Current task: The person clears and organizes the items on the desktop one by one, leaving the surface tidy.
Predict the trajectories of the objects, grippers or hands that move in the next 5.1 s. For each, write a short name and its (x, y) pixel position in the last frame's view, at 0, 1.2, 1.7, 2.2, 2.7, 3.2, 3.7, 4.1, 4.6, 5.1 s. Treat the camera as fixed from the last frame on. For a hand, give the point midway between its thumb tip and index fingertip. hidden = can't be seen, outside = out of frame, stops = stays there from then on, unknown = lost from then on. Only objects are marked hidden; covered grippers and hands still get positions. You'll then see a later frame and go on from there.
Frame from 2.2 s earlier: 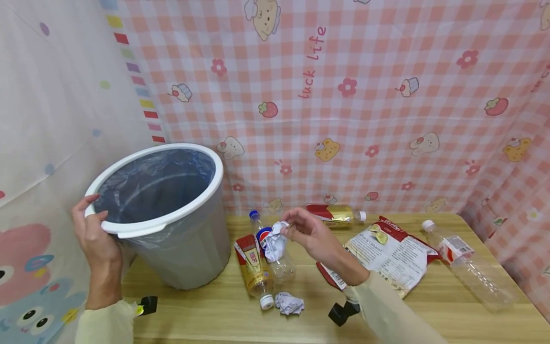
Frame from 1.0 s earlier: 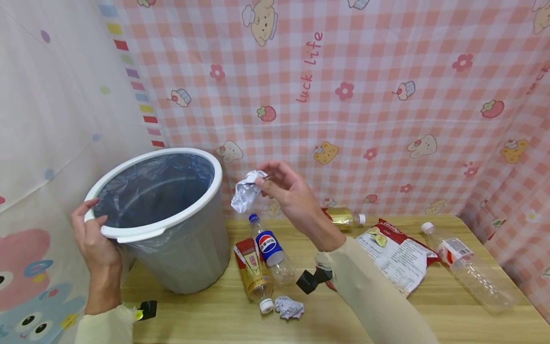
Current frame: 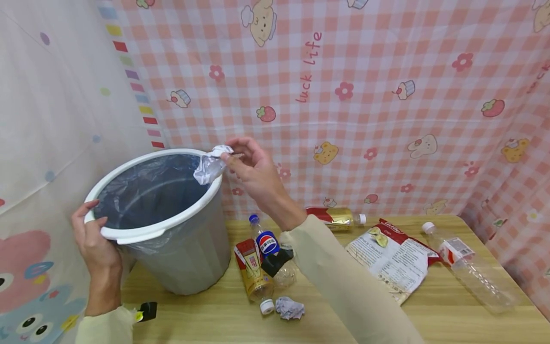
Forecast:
crumpled white paper ball: (211, 165) (175, 172) (174, 174) hidden hidden hidden hidden hidden hidden hidden
right hand: (225, 151) (189, 162) (189, 166) (197, 168) (210, 180) (235, 200) (263, 238) (282, 263) (289, 288) (284, 297)

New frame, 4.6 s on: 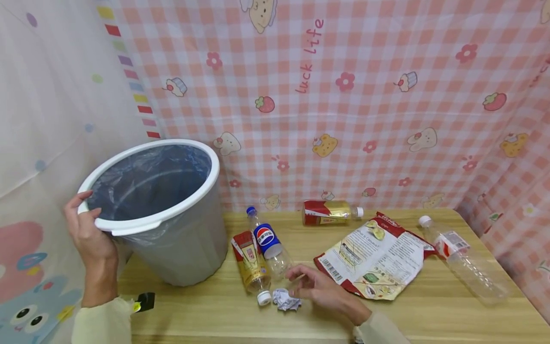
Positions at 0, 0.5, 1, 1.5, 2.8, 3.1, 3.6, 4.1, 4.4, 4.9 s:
crumpled white paper ball: (287, 300) (286, 298) (286, 297) (286, 298) (282, 294) (281, 293) (282, 279) (280, 260) (278, 247) (266, 224)
right hand: (286, 280) (281, 289) (280, 288) (282, 290) (284, 291) (284, 288) (287, 275) (287, 256) (285, 244) (277, 224)

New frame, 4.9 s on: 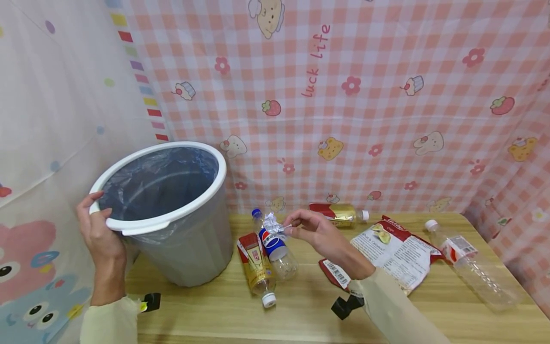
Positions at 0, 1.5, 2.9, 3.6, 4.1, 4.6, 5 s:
crumpled white paper ball: (273, 226) (213, 172) (171, 163) (175, 166) hidden hidden hidden
right hand: (283, 226) (229, 175) (184, 163) (188, 165) (194, 167) (212, 175) (228, 184)

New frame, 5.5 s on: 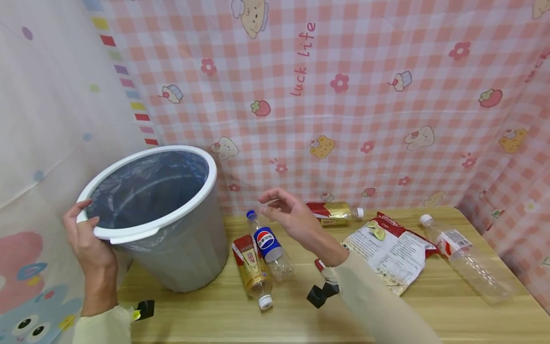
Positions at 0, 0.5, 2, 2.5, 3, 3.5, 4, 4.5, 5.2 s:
clear plastic bottle with red and white label: (465, 258) (465, 258) (465, 258) (465, 258) (462, 257) (463, 257) (466, 258) (471, 252) (447, 225)
right hand: (260, 204) (318, 212) (484, 247) (484, 257) (475, 261) (474, 260) (478, 259) (485, 254) (469, 229)

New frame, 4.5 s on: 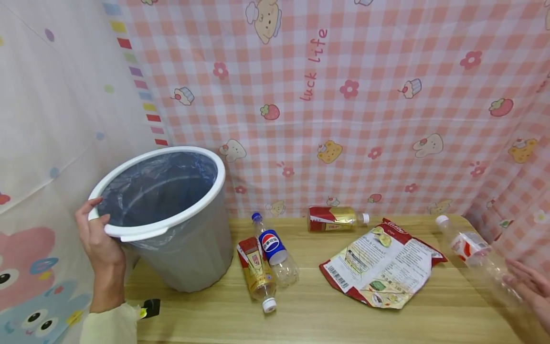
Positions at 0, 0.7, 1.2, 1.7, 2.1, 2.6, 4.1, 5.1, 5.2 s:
clear plastic bottle with red and white label: (480, 262) (457, 234) (432, 214) (398, 198) (373, 184) (334, 168) (246, 160) (181, 176) (179, 177)
right hand: (493, 264) (477, 237) (452, 219) (420, 203) (396, 191) (361, 174) (277, 160) (211, 170) (207, 171)

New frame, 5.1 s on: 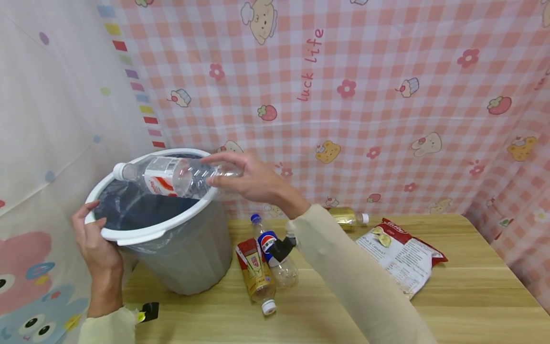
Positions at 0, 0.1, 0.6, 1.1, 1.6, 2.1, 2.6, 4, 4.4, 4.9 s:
clear plastic bottle with red and white label: (177, 178) (175, 180) (172, 179) (173, 184) (176, 186) (182, 189) hidden hidden hidden hidden
right hand: (207, 172) (204, 173) (196, 172) (193, 166) (193, 162) (193, 165) (215, 175) (357, 229) (394, 249) (415, 264)

